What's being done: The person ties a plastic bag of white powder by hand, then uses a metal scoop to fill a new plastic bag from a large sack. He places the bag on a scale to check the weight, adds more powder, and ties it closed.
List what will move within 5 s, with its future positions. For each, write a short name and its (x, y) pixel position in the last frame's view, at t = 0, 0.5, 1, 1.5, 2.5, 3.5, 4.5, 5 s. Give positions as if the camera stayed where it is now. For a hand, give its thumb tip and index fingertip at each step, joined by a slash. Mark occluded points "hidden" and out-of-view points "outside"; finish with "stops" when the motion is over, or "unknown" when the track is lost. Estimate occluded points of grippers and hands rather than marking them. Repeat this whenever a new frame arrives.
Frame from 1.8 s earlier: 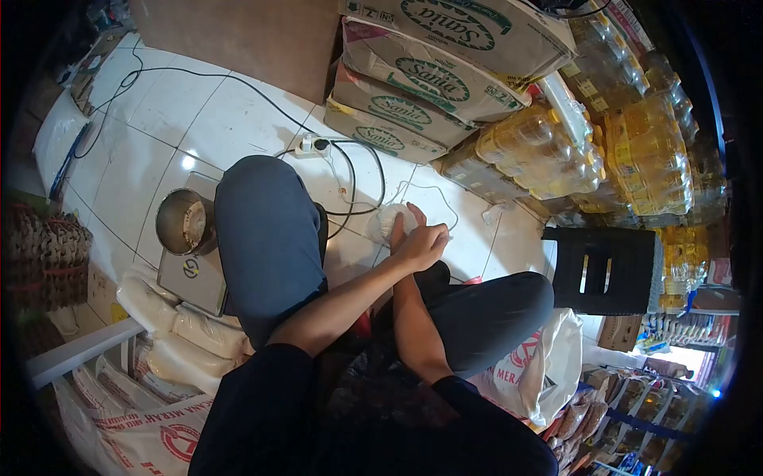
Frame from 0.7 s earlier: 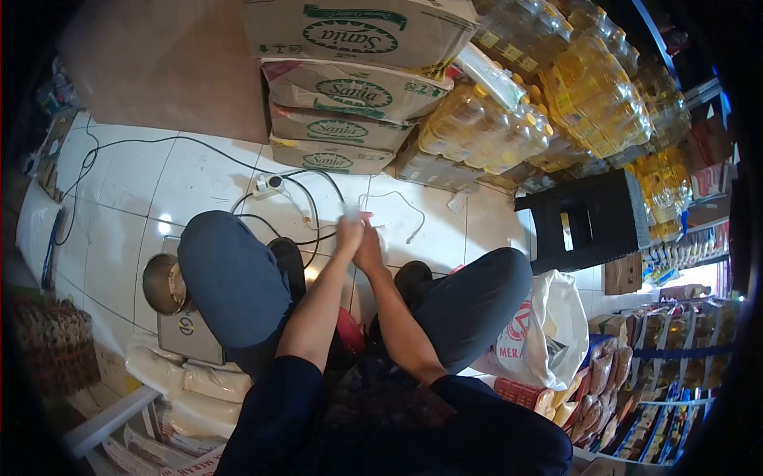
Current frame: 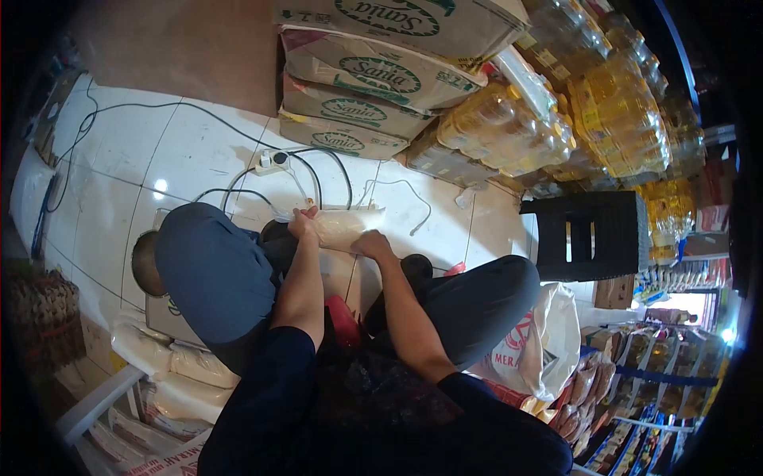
right hand: (353, 245)/(361, 242) (323, 244)/(327, 228) (308, 242)/(308, 239) (335, 232)/(335, 230) (339, 236)/(348, 222) (334, 252)/(361, 236) (369, 207)/(369, 228) (369, 207)/(368, 227)

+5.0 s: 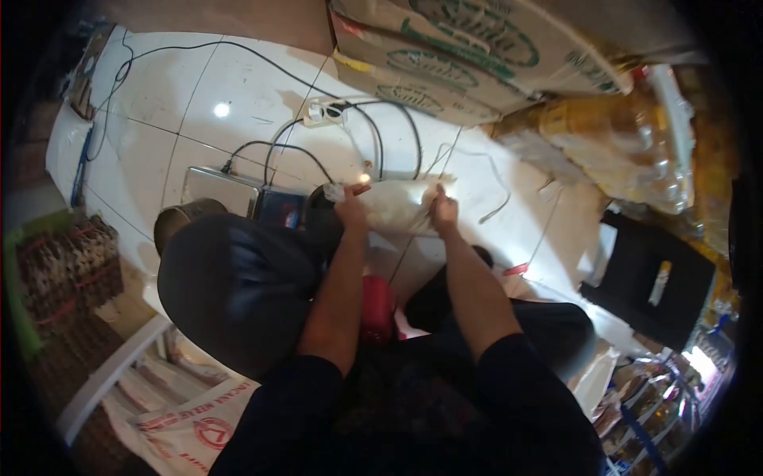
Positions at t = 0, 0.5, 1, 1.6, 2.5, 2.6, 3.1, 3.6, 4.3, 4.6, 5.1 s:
clear plastic bag of white powder: (401, 206) (403, 204) (406, 204) (410, 205) (434, 226) (448, 234) (460, 252) (462, 241) (458, 230) (454, 223) (456, 220)
left hand: (342, 184)/(359, 186) (344, 182)/(361, 185) (353, 182)/(366, 185) (350, 183)/(362, 187) (414, 183)/(423, 179) (453, 195)/(464, 196) (475, 237)/(484, 226) (487, 229)/(483, 220) (424, 207)/(443, 181) (428, 221)/(431, 181) (429, 236)/(433, 183)
right hand: (438, 184)/(432, 208) (446, 181)/(438, 206) (428, 185)/(416, 194) (379, 192)/(374, 209) (458, 211)/(468, 196) (494, 243)/(508, 229) (481, 254)/(479, 229) (507, 218)/(506, 214) (495, 219)/(497, 222) (506, 220)/(506, 221) (505, 214)/(513, 218)

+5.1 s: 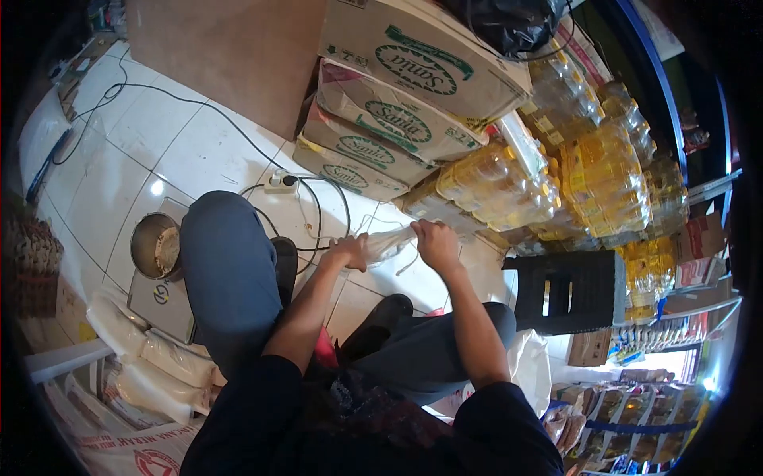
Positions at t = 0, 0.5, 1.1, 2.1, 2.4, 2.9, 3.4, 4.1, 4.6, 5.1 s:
clear plastic bag of white powder: (383, 246) (382, 246) (384, 248) (394, 243) (395, 245) (396, 253) (397, 257) (402, 257) (388, 271) (392, 269)
left hand: (362, 268)/(362, 231) (388, 240)/(387, 230) (389, 233)/(387, 230) (392, 243)/(386, 234) (394, 248)/(393, 237) (393, 248)/(390, 243) (398, 251)/(393, 247) (407, 253)/(414, 245) (401, 261)/(396, 253) (403, 255)/(398, 254)
right hand: (416, 225)/(421, 230) (409, 227)/(414, 236) (411, 227)/(416, 236) (420, 220)/(416, 237) (414, 227)/(412, 235) (408, 236)/(406, 245) (407, 239)/(408, 249) (410, 238)/(414, 246) (402, 242)/(404, 246) (420, 233)/(423, 236)

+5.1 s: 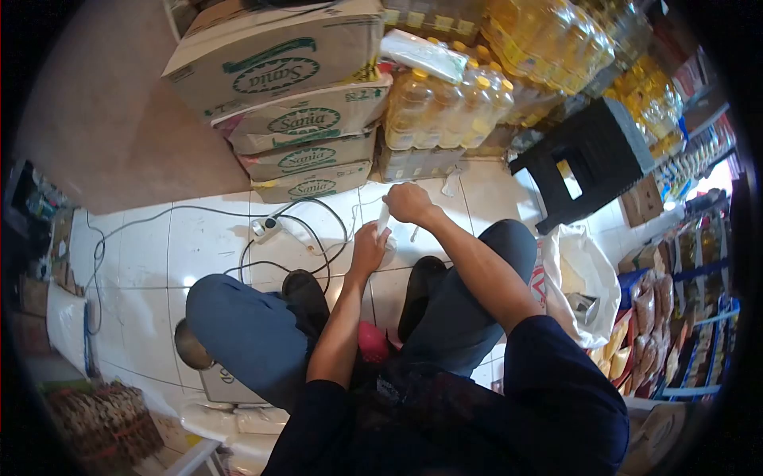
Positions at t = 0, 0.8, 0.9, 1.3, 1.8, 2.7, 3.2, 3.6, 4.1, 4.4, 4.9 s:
clear plastic bag of white powder: (385, 248) (379, 244) (380, 243) (381, 242) (381, 243) (387, 253) (388, 230) (379, 230) (434, 133) (475, 112) (505, 110)
left hand: (388, 229)/(385, 230) (386, 238)/(380, 231) (387, 238)/(380, 230) (393, 239)/(384, 225) (392, 253)/(373, 219) (383, 243)/(386, 233) (379, 227)/(377, 228) (360, 192)/(362, 187) (383, 85)/(407, 82) (344, 114)/(394, 113) (320, 152)/(320, 126)
right hand: (388, 201)/(395, 201) (384, 229)/(390, 229) (383, 224)/(387, 222) (374, 232)/(385, 234) (387, 230)/(395, 227) (389, 237)/(397, 231) (391, 209)/(400, 222) (391, 202)/(389, 206) (384, 127)/(367, 164) (362, 117)/(349, 151) (465, 47)/(367, 17)

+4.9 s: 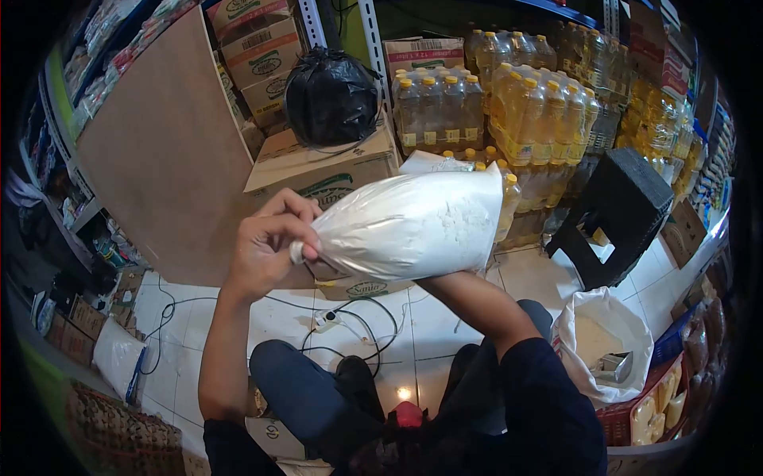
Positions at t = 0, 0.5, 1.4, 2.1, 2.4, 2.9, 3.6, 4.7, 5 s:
clear plastic bag of white powder: (411, 226) (404, 212) (410, 240) (384, 313) (417, 343) (410, 349) stops
left hand: (323, 257)/(320, 248) (310, 248)/(305, 243) (309, 263)/(302, 261) (379, 306)/(383, 303) (412, 324)/(412, 322) (410, 333)/(407, 332) (407, 335)/(412, 334) (405, 330)/(407, 327) (403, 329)/(404, 327)
right hand: (393, 195)/(342, 195) (372, 211)/(360, 188) (338, 238)/(324, 224) (388, 303)/(388, 303) (416, 322)/(419, 323) (415, 333)/(420, 336) (423, 332)/(423, 338) (411, 323)/(411, 324) (412, 326)/(411, 326)

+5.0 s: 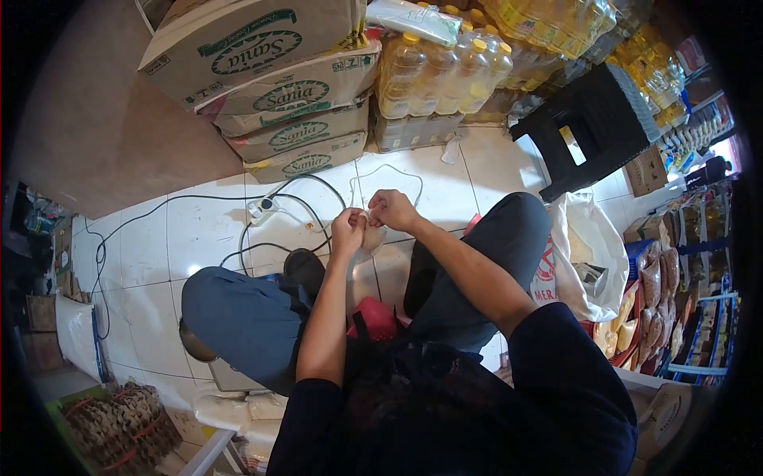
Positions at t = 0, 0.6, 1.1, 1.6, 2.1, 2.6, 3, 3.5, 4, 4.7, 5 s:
clear plastic bag of white powder: (371, 236) (368, 235) (368, 235) (373, 242) (378, 243) (375, 242) (376, 244) (371, 248) (365, 250) (371, 243) (373, 245)
right hand: (374, 211)/(372, 211) (371, 210)/(370, 204) (367, 213)/(367, 214) (365, 222)/(365, 217) (365, 221)/(366, 211) (363, 216)/(365, 199) (367, 222)/(366, 206) (368, 227)/(365, 188) (361, 225)/(360, 199) (367, 225)/(377, 222) (366, 219)/(372, 219)

